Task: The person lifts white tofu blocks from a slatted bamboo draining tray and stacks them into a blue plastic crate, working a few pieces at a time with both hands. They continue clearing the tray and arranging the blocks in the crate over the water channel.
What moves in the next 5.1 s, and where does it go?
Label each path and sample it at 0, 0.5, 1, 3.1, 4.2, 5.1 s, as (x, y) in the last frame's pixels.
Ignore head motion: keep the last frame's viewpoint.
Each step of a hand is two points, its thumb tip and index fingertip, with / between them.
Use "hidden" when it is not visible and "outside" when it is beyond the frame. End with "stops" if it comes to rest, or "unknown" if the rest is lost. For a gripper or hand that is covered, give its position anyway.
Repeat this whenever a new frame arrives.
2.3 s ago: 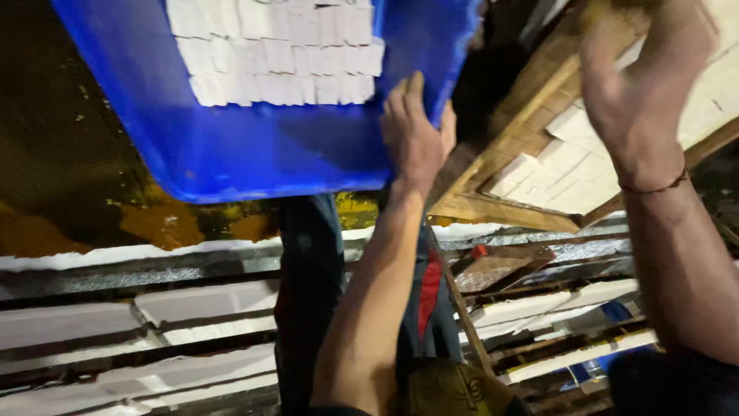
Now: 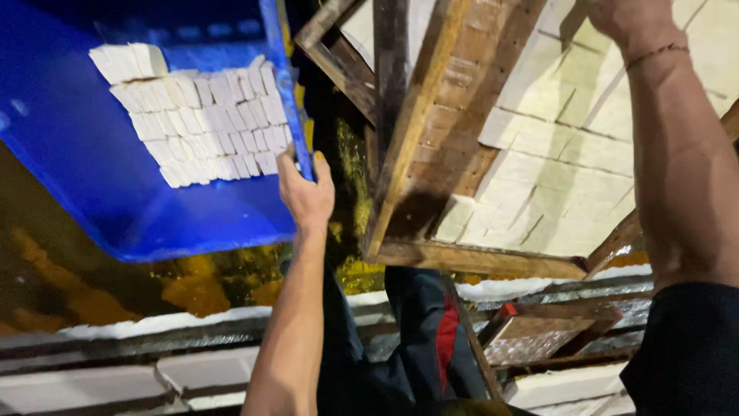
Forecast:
stack of white tofu blocks: hidden (538, 31) (526, 68) (176, 58) stops
stack of white tofu blocks: hidden hidden hidden hidden (587, 35) (504, 127)
left hand: (319, 154)/(296, 145) (303, 152)/(285, 147) (299, 151)/(282, 147) (339, 150)/(320, 145) (289, 152)/(270, 152) (481, 107)/(494, 86)

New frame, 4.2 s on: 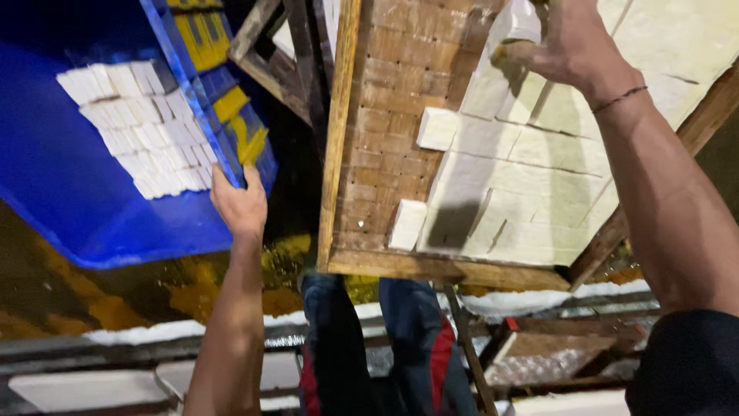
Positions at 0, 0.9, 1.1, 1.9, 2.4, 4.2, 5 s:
stack of white tofu blocks: (518, 28) (454, 135) (407, 155) (390, 178) (393, 193) hidden (154, 79)
stack of white tofu blocks: (487, 136) (487, 136) (487, 136) (459, 181) (445, 213) (196, 42) (168, 72)
left hand: (247, 162)/(231, 163) (425, 109)/(439, 88) (378, 136)/(391, 113) (365, 163)/(378, 144) (366, 178)/(380, 159) (155, 79)/(212, 70) (267, 161)/(264, 137)
right hand: (499, 56)/outside (473, 114)/(476, 67) (468, 101)/(479, 77) (441, 174)/(454, 132) (426, 213)/(438, 161) (199, 54)/(212, 34) (240, 37)/(232, 6)

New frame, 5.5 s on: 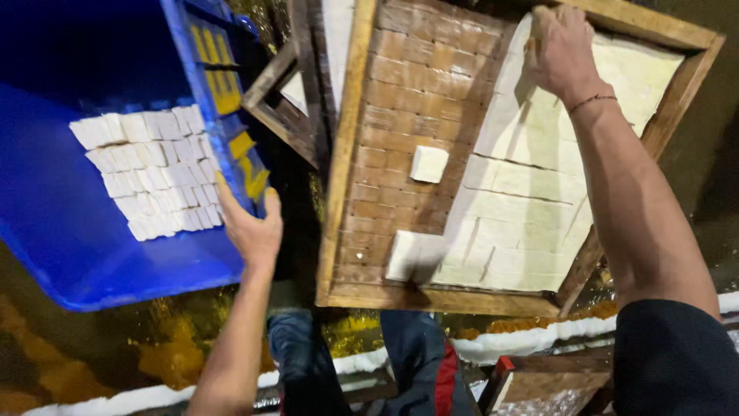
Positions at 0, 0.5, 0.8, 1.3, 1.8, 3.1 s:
stack of white tofu blocks: (525, 46) (506, 79) (511, 91) (489, 133) (475, 165) (404, 245)
stack of white tofu blocks: (478, 176) (478, 176) (478, 176) (478, 176) (478, 176) (465, 220)
left hand: (271, 192)/(216, 174) (255, 191)/(199, 176) (251, 192)/(196, 179) (250, 191)/(196, 179) (324, 196)/(275, 185) (372, 240)/(388, 216)
right hand: (532, 38)/(535, 13) (504, 88)/(511, 56) (501, 108)/(503, 64) (483, 160)/(487, 104) (472, 192)/(479, 131) (452, 233)/(453, 199)

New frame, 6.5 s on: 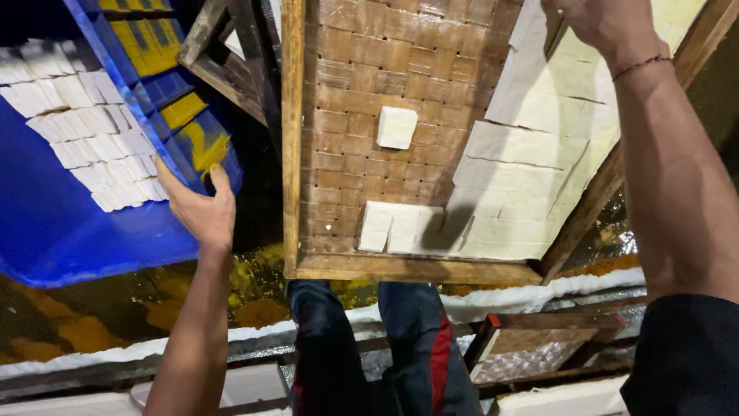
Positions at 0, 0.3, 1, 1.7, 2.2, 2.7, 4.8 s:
stack of white tofu blocks: (537, 29) (528, 26) (506, 95) (433, 162) (415, 175) (408, 181) (98, 129)
stack of white tofu blocks: (487, 141) (487, 141) (487, 141) (487, 141) (483, 153) (465, 193) hidden
left hand: (214, 167)/(154, 153) (207, 166)/(149, 155) (223, 160)/(155, 155) (409, 160)/(418, 132) (391, 181)/(404, 148) (384, 184)/(398, 155) (53, 128)/(80, 103)

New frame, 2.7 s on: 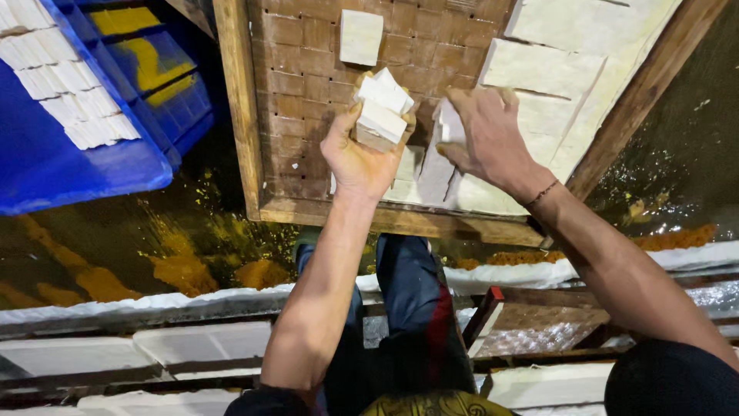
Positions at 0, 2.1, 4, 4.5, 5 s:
stack of white tofu blocks: (382, 109) (47, 44) hidden hidden hidden
left hand: (352, 109)/(372, 77) (2, 42)/(30, 15) (165, 93)/(68, 70) (157, 99)/(61, 77) (151, 99)/(62, 77)

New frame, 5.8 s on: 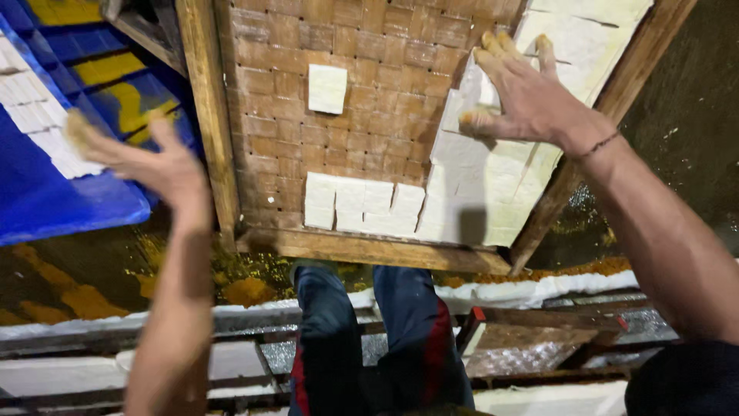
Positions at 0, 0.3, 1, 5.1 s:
stack of white tofu blocks: (480, 83) (478, 98) (385, 168) hidden
stack of white tofu blocks: (450, 144) (450, 144) (458, 125) hidden
left hand: (160, 120)/(77, 118) (375, 123)/(350, 99) (357, 167)/(376, 141) (216, 133)/(124, 108)
right hand: (469, 120)/(481, 47) (471, 142)/(481, 64) (454, 127)/(461, 105) outside

